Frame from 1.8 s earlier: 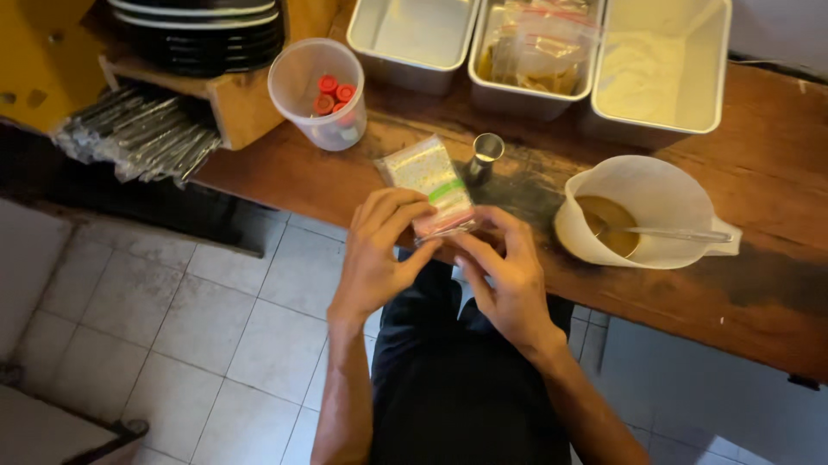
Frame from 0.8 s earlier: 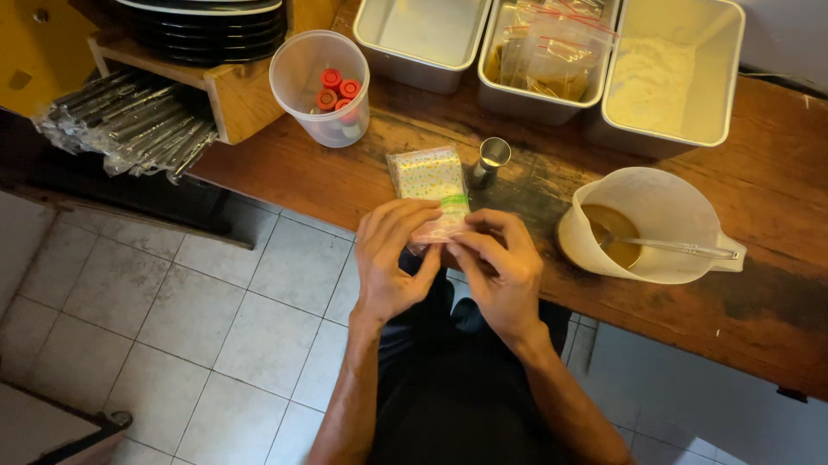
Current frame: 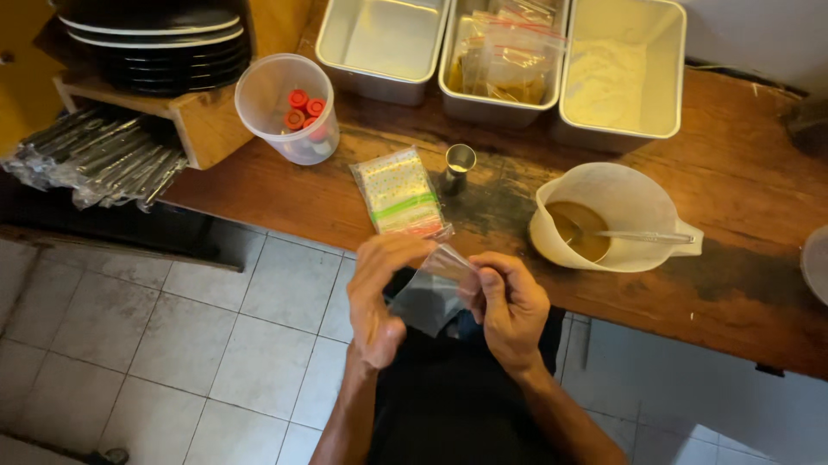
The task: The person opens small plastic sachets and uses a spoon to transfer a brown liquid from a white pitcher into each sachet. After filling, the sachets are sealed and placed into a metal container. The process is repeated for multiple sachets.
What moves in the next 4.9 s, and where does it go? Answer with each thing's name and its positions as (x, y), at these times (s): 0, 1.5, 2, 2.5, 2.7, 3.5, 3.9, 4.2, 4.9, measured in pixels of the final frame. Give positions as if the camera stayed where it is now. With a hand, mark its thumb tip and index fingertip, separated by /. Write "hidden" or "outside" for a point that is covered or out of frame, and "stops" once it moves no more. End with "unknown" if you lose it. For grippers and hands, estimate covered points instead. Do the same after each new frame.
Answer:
small clear zip sachet: (433, 291) (498, 272) (513, 264) (497, 263) (519, 266) (518, 282) (516, 302) (492, 314) (496, 308)
left hand: (399, 339)/(432, 251) (517, 321)/(495, 310) (522, 306)/(516, 300) (515, 296)/(506, 289) (513, 295)/(511, 289) (508, 320)/(523, 270) (529, 314)/(530, 267) (516, 316)/(520, 275) (506, 330)/(520, 283)
right hand: (488, 271)/(473, 263) (516, 301)/(524, 307) (514, 303)/(525, 302) (515, 292)/(517, 295) (503, 298)/(516, 304) (523, 291)/(535, 278) (534, 304)/(535, 296) (511, 351)/(513, 314) (510, 330)/(518, 321)

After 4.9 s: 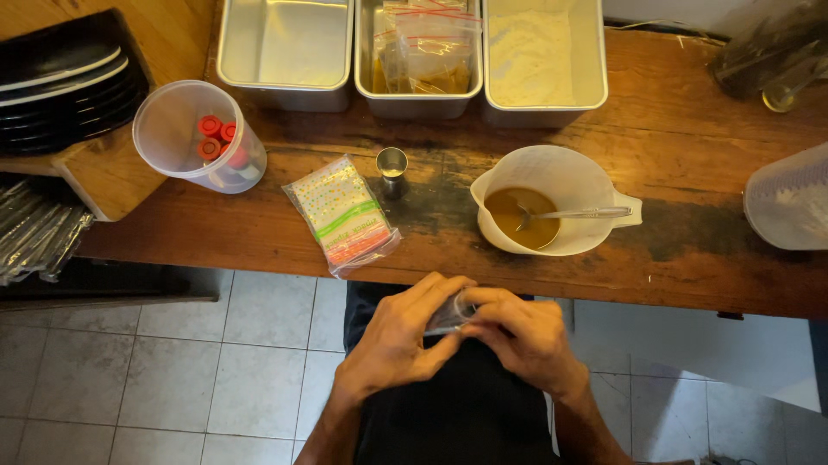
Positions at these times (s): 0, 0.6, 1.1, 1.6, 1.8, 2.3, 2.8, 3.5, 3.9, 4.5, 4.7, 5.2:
small clear zip sachet: (449, 313) (462, 303) (461, 309) (452, 312) (452, 313) (481, 237) (517, 229) (536, 279) (543, 295) (533, 275) (526, 260) (512, 243)
metal spoon: (573, 213) (573, 213) (573, 213) (573, 213) (573, 213) (581, 212) (584, 217) (575, 261) (584, 266) (585, 255) (588, 243) (610, 223)
small white plastic pitcher: (546, 200) (546, 200) (546, 200) (546, 200) (546, 200) (546, 200) (557, 195) (569, 232) (575, 239) (571, 225) (567, 210) (557, 190)
left hand: (462, 333)/(468, 283) (488, 363)/(477, 269) (488, 351)/(479, 276) (490, 346)/(479, 281) (490, 338)/(486, 288) (502, 265)/(499, 203) (538, 259)/(535, 200) (556, 304)/(554, 243) (562, 313)/(558, 257) (556, 297)/(553, 239) (548, 284)/(544, 223) (535, 268)/(528, 205)
right hand: (467, 331)/(474, 321) (468, 327)/(477, 321) (474, 333)/(476, 296) (487, 323)/(468, 318) (486, 323)/(472, 320) (611, 208)/(637, 196) (604, 210)/(618, 212) (594, 282)/(603, 262) (610, 281)/(606, 264) (652, 282)/(632, 267) (662, 272)/(640, 259) (682, 253)/(660, 243)

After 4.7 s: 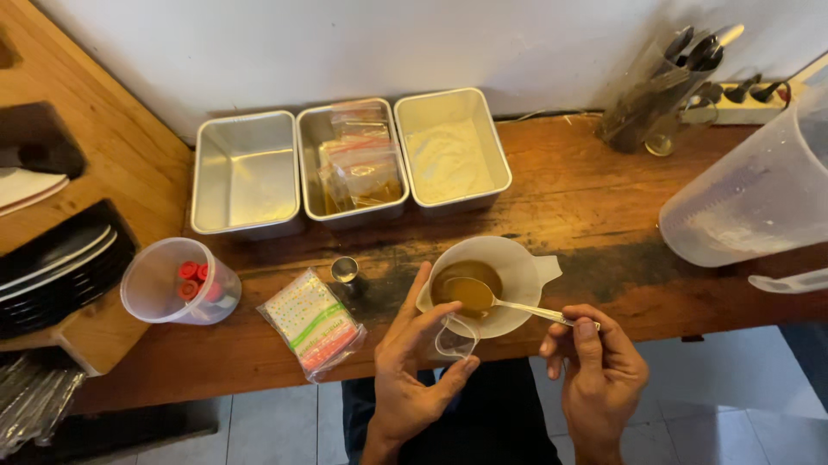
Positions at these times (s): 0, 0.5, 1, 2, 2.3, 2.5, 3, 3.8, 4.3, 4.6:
small clear zip sachet: (453, 340) (437, 328) (427, 325) (424, 318) (427, 314) (420, 306) (432, 293) (452, 294) (447, 297) (443, 300)
metal spoon: (520, 307) (528, 289) (527, 285) (525, 281) (525, 274) (529, 271) (540, 263) (523, 273) (511, 279) (498, 284)
small white plastic pitcher: (485, 287) (473, 272) stops
left hand: (476, 357)/(460, 305) (461, 345)/(443, 293) (450, 338)/(421, 289) (463, 332)/(432, 286) (464, 329)/(432, 286) (457, 320)/(425, 274) (462, 313)/(438, 267) (479, 319)/(457, 266) stops
right hand: (584, 321)/(566, 312) (590, 303)/(573, 297) (589, 298)/(567, 290) (590, 281)/(563, 278) (602, 268)/(574, 269) (608, 262)/(579, 264) (624, 248)/(593, 252) (597, 251)/(567, 257) (570, 259)/(543, 264) (555, 264)/(529, 271)

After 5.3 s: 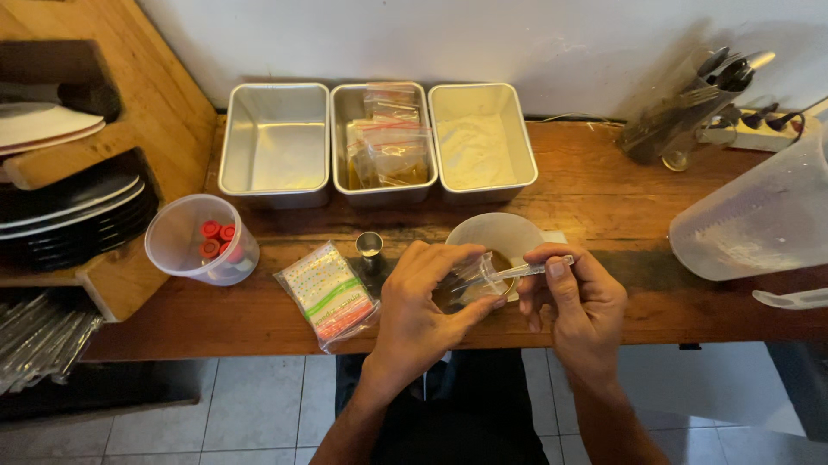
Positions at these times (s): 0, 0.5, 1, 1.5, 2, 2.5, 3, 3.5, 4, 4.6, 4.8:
small clear zip sachet: (468, 283) (449, 288) (432, 293) (436, 297) (430, 277) (461, 269) (508, 281) (525, 283) (533, 285) (484, 278) (464, 271)
metal spoon: (511, 274) (497, 283) (460, 311) (501, 290) (562, 256) (554, 271) (568, 284) (575, 285) (577, 287) (555, 282) (548, 278)
small white plastic pitcher: (495, 257) (495, 257) (495, 257) (495, 257) (495, 257) (495, 257) (539, 269) (546, 270) (553, 271) (532, 266) (519, 262)
left hand: (499, 300)/(484, 253) (488, 300)/(467, 259) (460, 307)/(419, 255) (463, 300)/(432, 264) (451, 288)/(423, 256) (478, 288)/(461, 249) (525, 300)/(509, 258) (541, 303)/(524, 260) (550, 306)/(532, 263) (498, 295)/(485, 255) (479, 292)/(461, 249)
right hand: (555, 262)/(532, 262) (524, 278)/(509, 272) (489, 328)/(468, 319) (569, 292)/(542, 288) (630, 258)/(611, 254) (603, 267)/(582, 265) (608, 280)/(592, 275) (611, 282)/(596, 279) (614, 284)/(597, 280) (602, 280)/(586, 277) (596, 276)/(580, 272)

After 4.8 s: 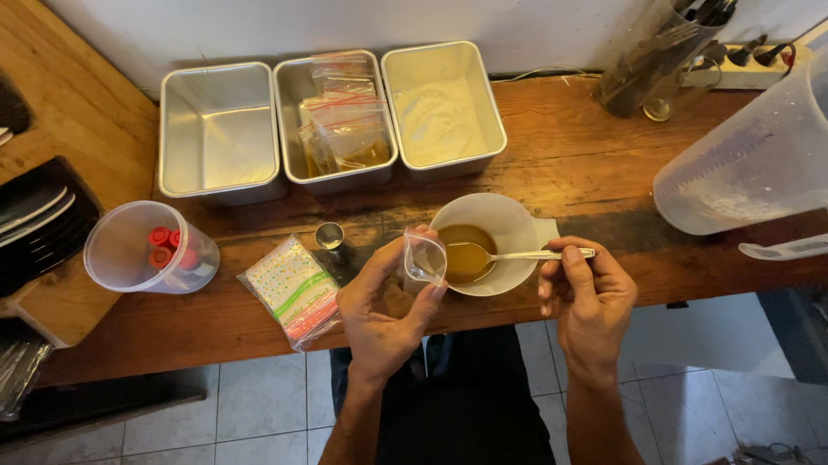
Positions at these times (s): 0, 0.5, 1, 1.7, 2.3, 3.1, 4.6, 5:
small clear zip sachet: (423, 261) (414, 259) (410, 258) (402, 257) (388, 258) (405, 266) (418, 264) (421, 260)
metal spoon: (520, 256) (511, 252) (507, 250) (501, 244) (499, 244) (520, 236) (531, 231) (515, 232)
left hand: (441, 282)/(418, 237) (441, 279)/(414, 237) (436, 276)/(409, 234) (429, 273)/(399, 230) (415, 274)/(367, 221) (440, 280)/(408, 223) (449, 277)/(425, 229) (449, 279)/(425, 228)
right hand: (570, 250)/(553, 246) (560, 246)/(542, 242) (557, 245)/(540, 240) (554, 242)/(537, 236) (554, 242)/(537, 236) (580, 226)/(559, 223) (598, 209)/(574, 212) (572, 210)/(548, 216)

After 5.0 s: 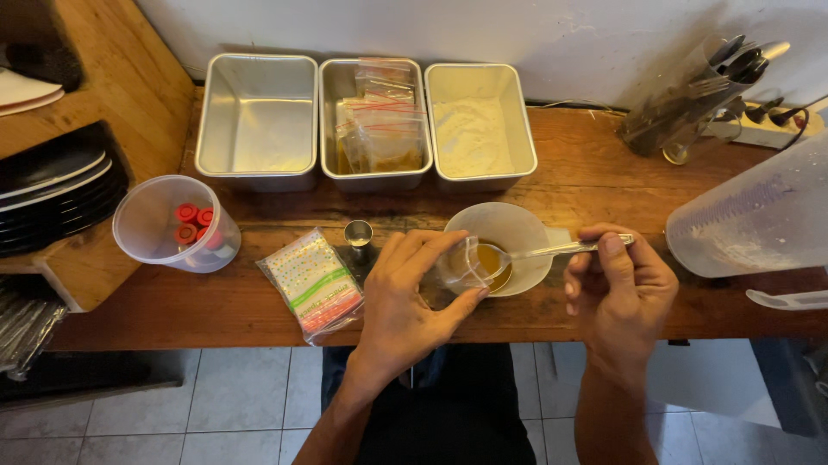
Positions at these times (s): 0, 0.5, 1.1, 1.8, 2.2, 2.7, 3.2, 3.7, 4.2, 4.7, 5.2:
small clear zip sachet: (459, 266) (458, 271) (441, 272) (430, 284) (428, 284) (443, 280) (453, 283) (438, 282) (441, 274) (490, 281) (518, 290)
metal spoon: (550, 251) (529, 253) (504, 261) (452, 293) (453, 296) (532, 267) (518, 278) (517, 296) (563, 259) (564, 274) (574, 281)
small white plastic pitcher: (498, 249) (498, 249) (498, 249) (498, 249) (498, 249) (498, 249) (498, 249) (498, 249) (498, 249) (522, 257) (535, 266)
left hand: (484, 287)/(467, 235) (481, 293)/(466, 237) (477, 286)/(454, 235) (453, 296)/(434, 252) (451, 296)/(433, 250) (464, 294)/(445, 253) (477, 297)/(459, 242) (463, 287)/(437, 253) (459, 282)/(444, 240) (507, 286)/(492, 244) (534, 296)/(519, 252)
right hand: (610, 235)/(584, 239) (579, 239)/(554, 240) (546, 251)/(526, 248) (474, 308)/(458, 295) (474, 308)/(454, 298) (592, 258)/(570, 256) (567, 283)/(543, 274) (566, 305)/(547, 301) (635, 262)/(615, 256) (614, 276)/(594, 272) (613, 280)/(598, 276)

